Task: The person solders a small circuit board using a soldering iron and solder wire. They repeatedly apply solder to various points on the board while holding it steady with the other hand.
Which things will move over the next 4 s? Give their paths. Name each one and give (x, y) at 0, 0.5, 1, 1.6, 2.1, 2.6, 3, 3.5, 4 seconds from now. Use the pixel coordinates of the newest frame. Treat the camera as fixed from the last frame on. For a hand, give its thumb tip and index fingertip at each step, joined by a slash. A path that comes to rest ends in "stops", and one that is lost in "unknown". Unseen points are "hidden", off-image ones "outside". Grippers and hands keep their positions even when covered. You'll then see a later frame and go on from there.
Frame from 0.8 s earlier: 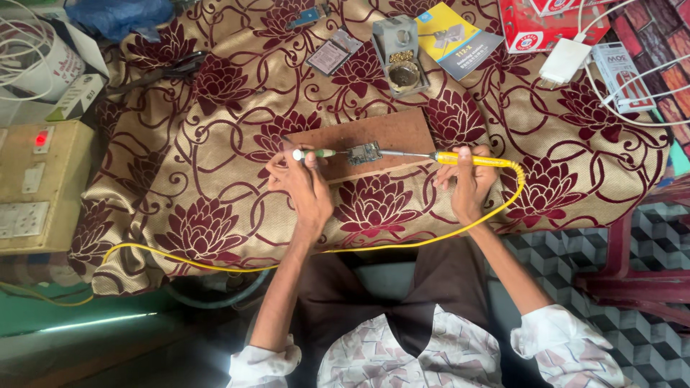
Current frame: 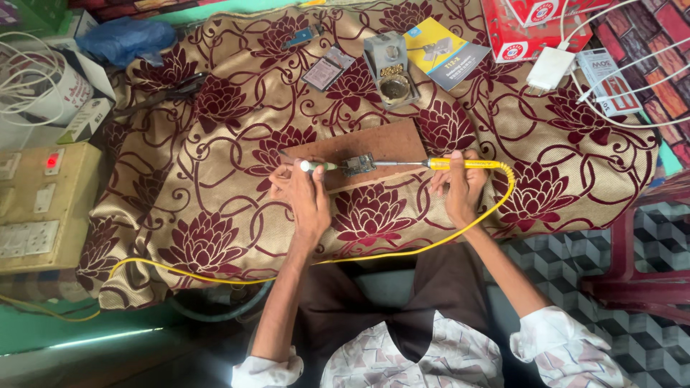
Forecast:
yellow soldering iron: (441, 164) (441, 160) (441, 144) (435, 145) (437, 145) (442, 159) (451, 159) (449, 150) (446, 149)
green screwdriver with white cap: (322, 166) (317, 162) (315, 152) (315, 146) (343, 161) (339, 154) (334, 160) (332, 154) (332, 151)
small circuit board: (360, 165) (360, 165) (357, 148) (358, 146) (372, 150) (373, 152) (376, 156) (372, 148) (372, 145)
left hand: (320, 163)/(320, 164) (312, 163)/(318, 159) (310, 152)/(317, 150) (313, 148)/(317, 145) (336, 163)/(346, 161) (331, 168)/(340, 154) (329, 167)/(336, 154) (327, 161)/(332, 154) (327, 157)/(333, 149)
right hand: (457, 152)/(446, 163) (456, 147)/(448, 158) (463, 136)/(449, 143) (456, 137)/(445, 141) (458, 138)/(447, 142) (462, 147)/(453, 152) (476, 146)/(464, 152) (475, 141)/(461, 146) (468, 140)/(458, 146)

